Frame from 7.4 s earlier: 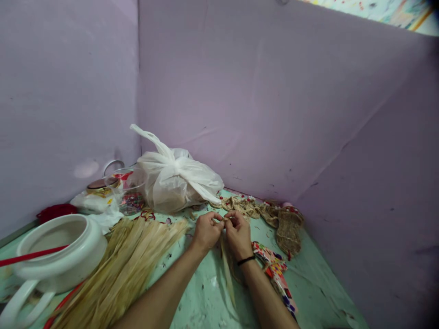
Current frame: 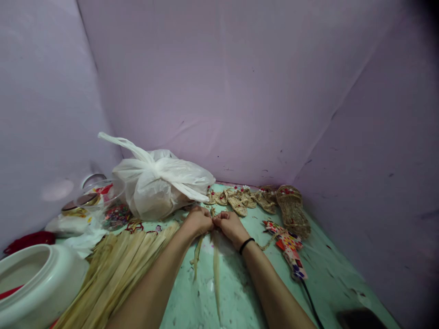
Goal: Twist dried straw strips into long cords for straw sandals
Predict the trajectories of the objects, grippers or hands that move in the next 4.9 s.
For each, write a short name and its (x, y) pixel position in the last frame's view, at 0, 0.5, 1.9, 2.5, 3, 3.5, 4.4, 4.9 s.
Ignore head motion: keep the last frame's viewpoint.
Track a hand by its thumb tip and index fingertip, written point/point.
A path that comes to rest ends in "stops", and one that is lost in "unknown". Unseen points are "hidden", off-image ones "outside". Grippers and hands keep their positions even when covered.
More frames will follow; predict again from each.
twisted straw cord: (212, 222) (212, 222) (211, 222) (209, 225) (210, 222) (218, 231) (213, 223) (211, 223)

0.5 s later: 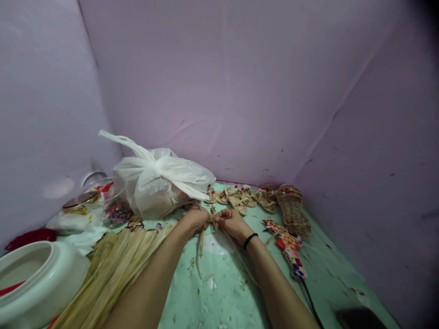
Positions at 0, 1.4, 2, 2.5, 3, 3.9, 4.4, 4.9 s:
twisted straw cord: (212, 221) (212, 221) (209, 223) (211, 221) (218, 230) (214, 221) stops

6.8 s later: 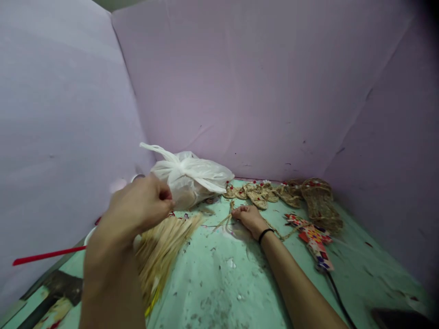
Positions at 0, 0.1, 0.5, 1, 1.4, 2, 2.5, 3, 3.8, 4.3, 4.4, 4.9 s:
dried straw strip: hidden hidden hidden hidden (177, 224) (190, 213) (214, 223) (211, 226) (214, 235) (209, 230) (212, 234) (207, 236)

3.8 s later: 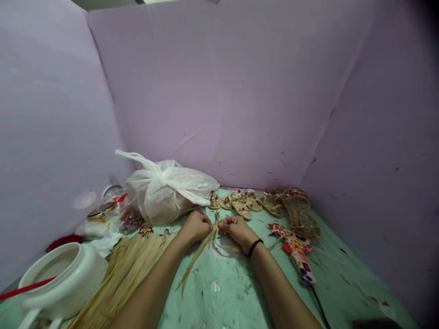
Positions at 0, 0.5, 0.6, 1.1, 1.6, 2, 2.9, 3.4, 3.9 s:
dried straw strip: (197, 253) (192, 248) (194, 252) (189, 256) (188, 242) (187, 242) (183, 259) (193, 267) (191, 265)
left hand: (210, 229)/(212, 231) (208, 227)/(210, 228) (204, 226)/(206, 228) (194, 241)/(191, 236) (190, 227)/(188, 231) (190, 231)/(186, 235) (181, 233)/(183, 237) (210, 237)/(211, 241) (211, 228)/(210, 231)

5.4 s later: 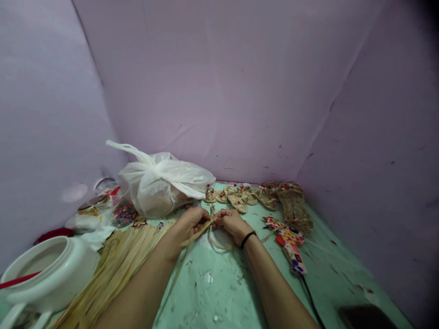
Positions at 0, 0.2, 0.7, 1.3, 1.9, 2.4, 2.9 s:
dried straw strip: (191, 240) (193, 249) (185, 260) stops

